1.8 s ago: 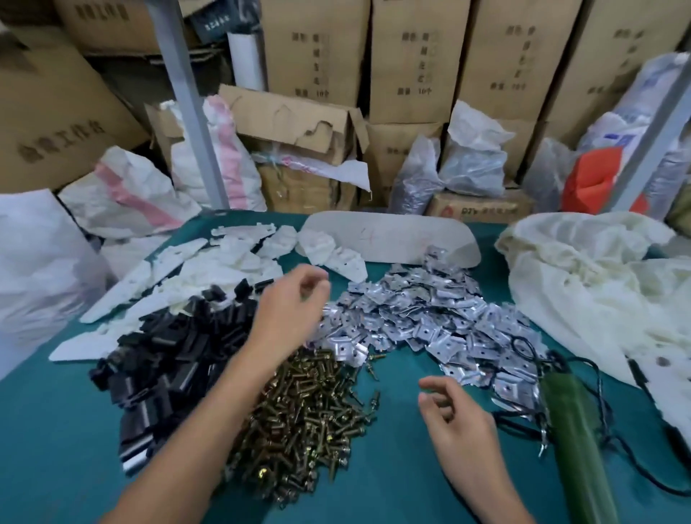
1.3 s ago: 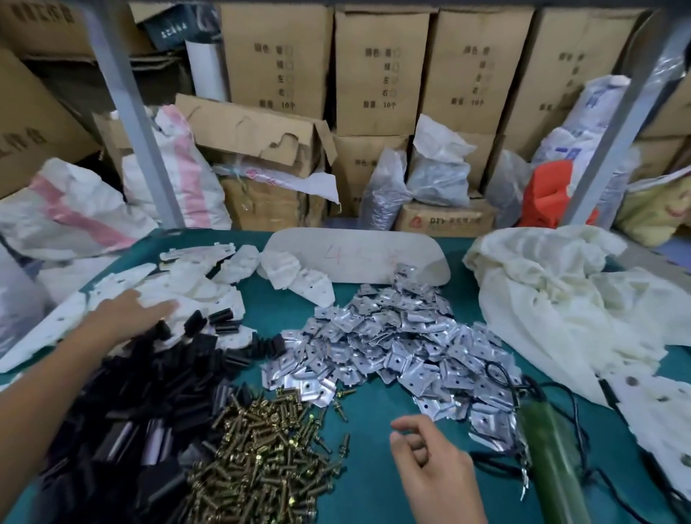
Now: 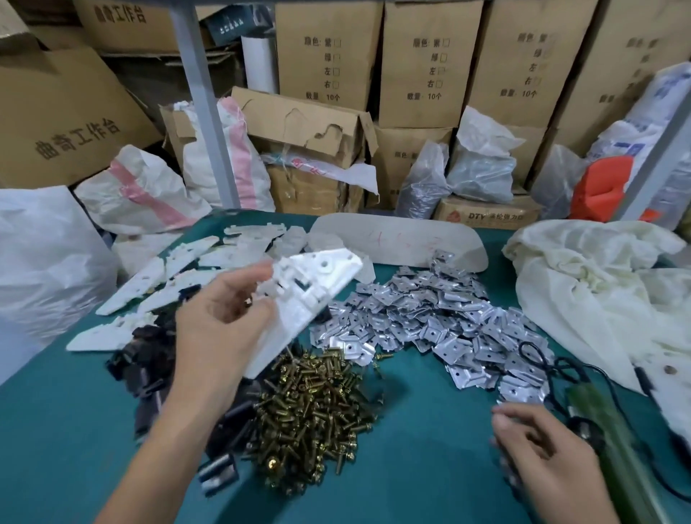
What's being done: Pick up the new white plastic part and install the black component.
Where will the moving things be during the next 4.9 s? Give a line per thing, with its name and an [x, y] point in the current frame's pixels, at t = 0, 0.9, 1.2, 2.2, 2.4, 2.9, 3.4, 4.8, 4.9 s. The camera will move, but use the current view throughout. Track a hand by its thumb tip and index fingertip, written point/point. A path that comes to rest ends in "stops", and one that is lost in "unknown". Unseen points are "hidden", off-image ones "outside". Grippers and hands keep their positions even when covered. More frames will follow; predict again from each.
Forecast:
white plastic plate: [300, 297] [441, 458] [444, 489] [429, 511] [429, 511] [429, 511] [429, 511] [454, 501] [447, 502]
black plastic clip: hidden hidden hidden hidden [265, 303] [257, 311] [430, 433] [455, 438] [454, 438]
left hand: [269, 303]/[273, 273] [422, 439]/[436, 419] [430, 483]/[440, 449] [278, 310]/[258, 291] [268, 305]/[264, 293] [266, 318]/[260, 310] [420, 392]/[413, 434] [465, 477]/[409, 457] [459, 469]/[408, 454]
right hand: [494, 424]/[491, 415] [449, 516]/[435, 500] [473, 475]/[470, 417] [449, 466]/[446, 463] [447, 467]/[444, 464] [449, 463]/[445, 453] [409, 440]/[419, 394] [457, 429]/[464, 421] [452, 428]/[464, 427]

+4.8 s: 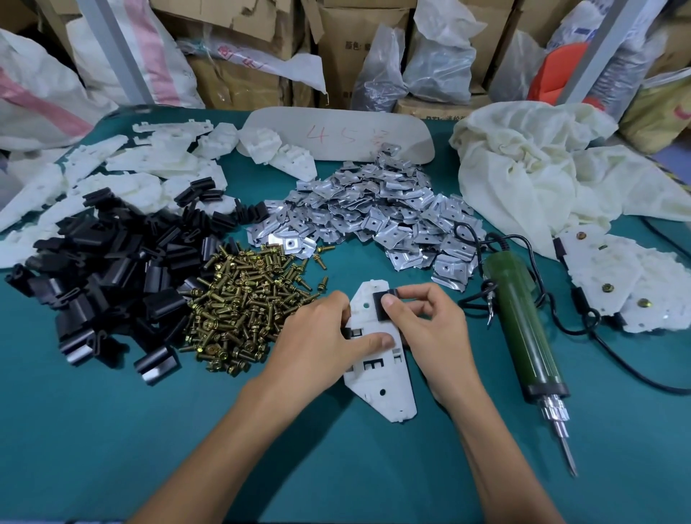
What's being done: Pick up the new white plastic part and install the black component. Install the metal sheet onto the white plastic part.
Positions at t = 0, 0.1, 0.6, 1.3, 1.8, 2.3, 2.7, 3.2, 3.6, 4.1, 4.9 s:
white plastic plate: [379, 352] [373, 353] [376, 360] [373, 388] [377, 384] [368, 354] [364, 349] [377, 344] stops
black plastic clip: hidden hidden [405, 338] [426, 401] [418, 409] [406, 388] [385, 383] [403, 378] stops
small metal sheet: hidden hidden hidden hidden hidden hidden hidden hidden [392, 236] [384, 281] [357, 305]
left hand: [393, 336]/[344, 327] [388, 330]/[344, 325] [376, 319]/[365, 323] [389, 488]/[381, 356] [398, 485]/[373, 350] [398, 428]/[359, 324] [397, 418]/[353, 328] [411, 418]/[369, 322] [410, 416]/[363, 317] [355, 341]/[336, 284] [359, 327]/[349, 293]
right hand: [387, 297]/[395, 292] [384, 299]/[396, 298] [411, 337]/[415, 328] [433, 384]/[424, 385] [420, 391]/[408, 389] [412, 373]/[401, 375] [393, 369]/[391, 369] [411, 315]/[415, 312] [392, 238]/[406, 255] [396, 286]/[413, 296] [420, 259]/[429, 282]

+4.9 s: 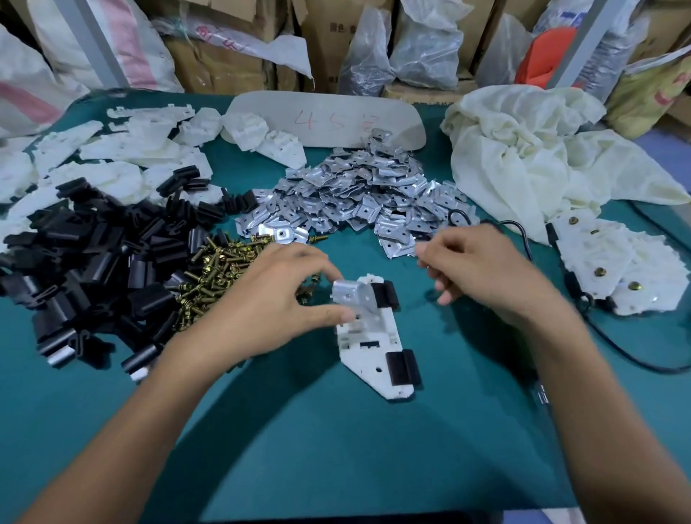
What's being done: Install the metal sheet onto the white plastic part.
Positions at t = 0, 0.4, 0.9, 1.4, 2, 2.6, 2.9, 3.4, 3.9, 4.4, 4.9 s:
white plastic plate: [373, 340] [373, 340] [373, 338] [369, 340] [364, 339] [361, 323] [356, 325] [366, 329] [359, 326] stops
black plastic clip: [385, 295] [391, 292] [391, 293] [387, 292] [388, 290] [393, 279] [391, 281] [391, 282] [386, 288] stops
black plastic clip: [403, 367] [403, 367] [403, 367] [403, 367] [394, 374] [383, 369] [377, 372] [390, 370] [383, 358] stops
small metal sheet: [354, 296] [368, 287] [368, 290] [365, 292] [366, 291] [370, 276] [368, 279] [371, 281] [359, 284] stops
left hand: [357, 319]/[346, 284] [374, 301]/[357, 273] [377, 305]/[360, 282] [368, 307]/[355, 285] [370, 306]/[360, 280] [362, 281]/[359, 306] [361, 282]/[354, 306] [359, 287]/[357, 315] [290, 217]/[276, 197] [316, 204]/[296, 179] [321, 198]/[293, 174]
right hand: [417, 247]/[427, 271] [402, 273]/[389, 280] [396, 288]/[388, 281] [386, 288]/[384, 281] [386, 287]/[388, 281] [389, 280]/[395, 265] [388, 281]/[392, 267] [386, 278]/[393, 268] [387, 275]/[389, 269] stops

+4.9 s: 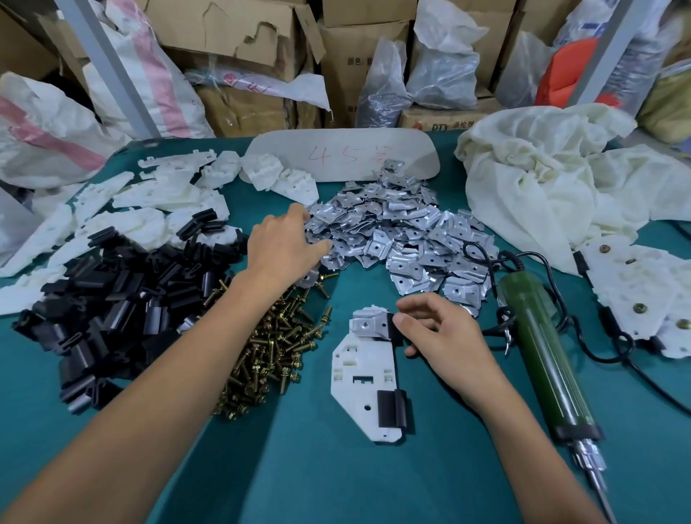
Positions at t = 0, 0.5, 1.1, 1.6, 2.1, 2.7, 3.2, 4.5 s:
white plastic plate: [366, 374] [366, 374] [366, 374] [366, 374] [367, 376] [367, 349] [362, 351] [384, 415]
black plastic clip: [395, 330] [392, 329] [392, 329] [392, 329] [392, 329] [394, 297] [382, 305] [327, 458]
black plastic clip: [393, 409] [393, 409] [402, 408] [401, 407] [401, 399] [406, 387] [401, 382] [424, 453]
small metal sheet: [369, 324] [369, 324] [369, 324] [369, 324] [369, 324] [373, 294] [363, 300] hidden
small metal sheet: hidden [284, 242] [369, 398] [372, 403] [373, 409] [382, 390] [375, 389] hidden
left hand: [330, 236]/[303, 213] [302, 252]/[284, 218] [356, 422]/[363, 356] [362, 430]/[365, 358] [368, 438]/[368, 362] [372, 417]/[363, 361] [371, 409]/[360, 366] [365, 400]/[359, 397]
right hand: [398, 316]/[398, 308] [420, 331]/[415, 324] [416, 397]/[404, 391] [407, 396]/[393, 393] [391, 404]/[396, 393] [402, 398]/[401, 370] [397, 392]/[397, 369] [484, 369]/[456, 360]

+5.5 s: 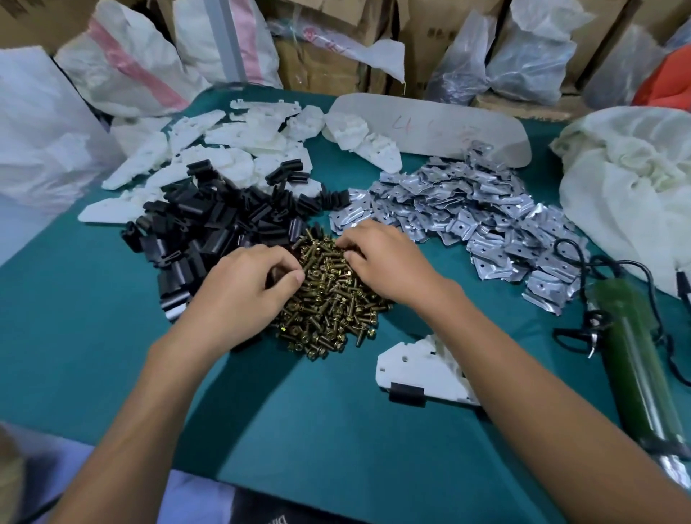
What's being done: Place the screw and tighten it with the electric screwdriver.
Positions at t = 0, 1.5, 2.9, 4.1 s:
white plastic plate: [434, 371] [434, 371] [446, 369] [468, 375]
black plastic clip: hidden [499, 412] [499, 414] [518, 407]
left hand: [302, 272]/[302, 277] [406, 332]/[415, 350] [410, 365]/[421, 326] [470, 422]/[456, 319]
right hand: [348, 250]/[339, 243] [503, 373]/[494, 364] [500, 382]/[492, 361] [636, 356]/[650, 329]

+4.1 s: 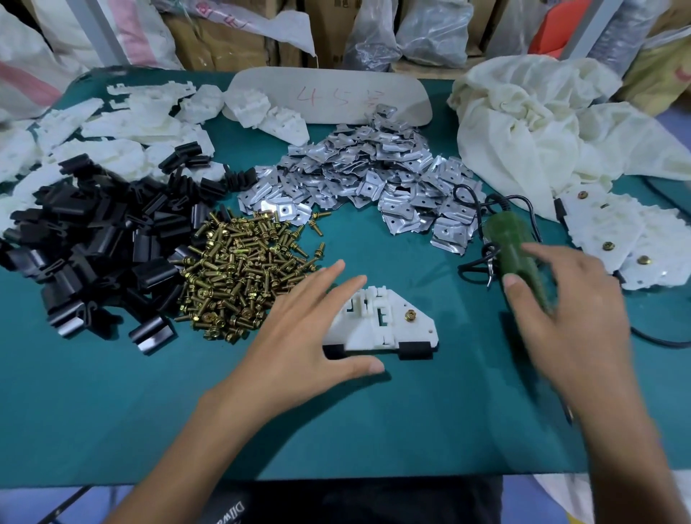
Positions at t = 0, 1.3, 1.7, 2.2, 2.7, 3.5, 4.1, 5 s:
white plastic plate: [378, 322] [381, 311] [380, 311] [380, 311] [379, 311] [377, 309] [377, 306] [379, 330]
black plastic clip: [334, 351] hidden hidden hidden hidden hidden hidden [391, 370]
black plastic clip: [415, 350] [415, 350] [415, 350] [415, 350] [415, 350] [415, 350] [415, 350] [413, 298]
brass screw: [410, 316] [410, 316] [410, 316] [410, 316] [410, 316] [410, 316] [410, 316] [390, 284]
green electric screwdriver: [524, 283] [547, 143] [532, 142] [513, 135] [497, 138] [505, 139] [515, 138] [594, 137]
left hand: [382, 364]/[363, 273] [392, 339]/[371, 278] [390, 340]/[370, 278] [390, 340]/[371, 277] [390, 338]/[370, 277] [387, 336]/[366, 275] [387, 333]/[366, 271] [398, 298]/[349, 273]
right hand: [514, 274]/[524, 249] [473, 147]/[472, 173] [452, 155]/[455, 177] [416, 165]/[439, 173] [408, 176]/[436, 191] [419, 168]/[445, 179] [430, 159]/[457, 169] [501, 136]/[529, 160]

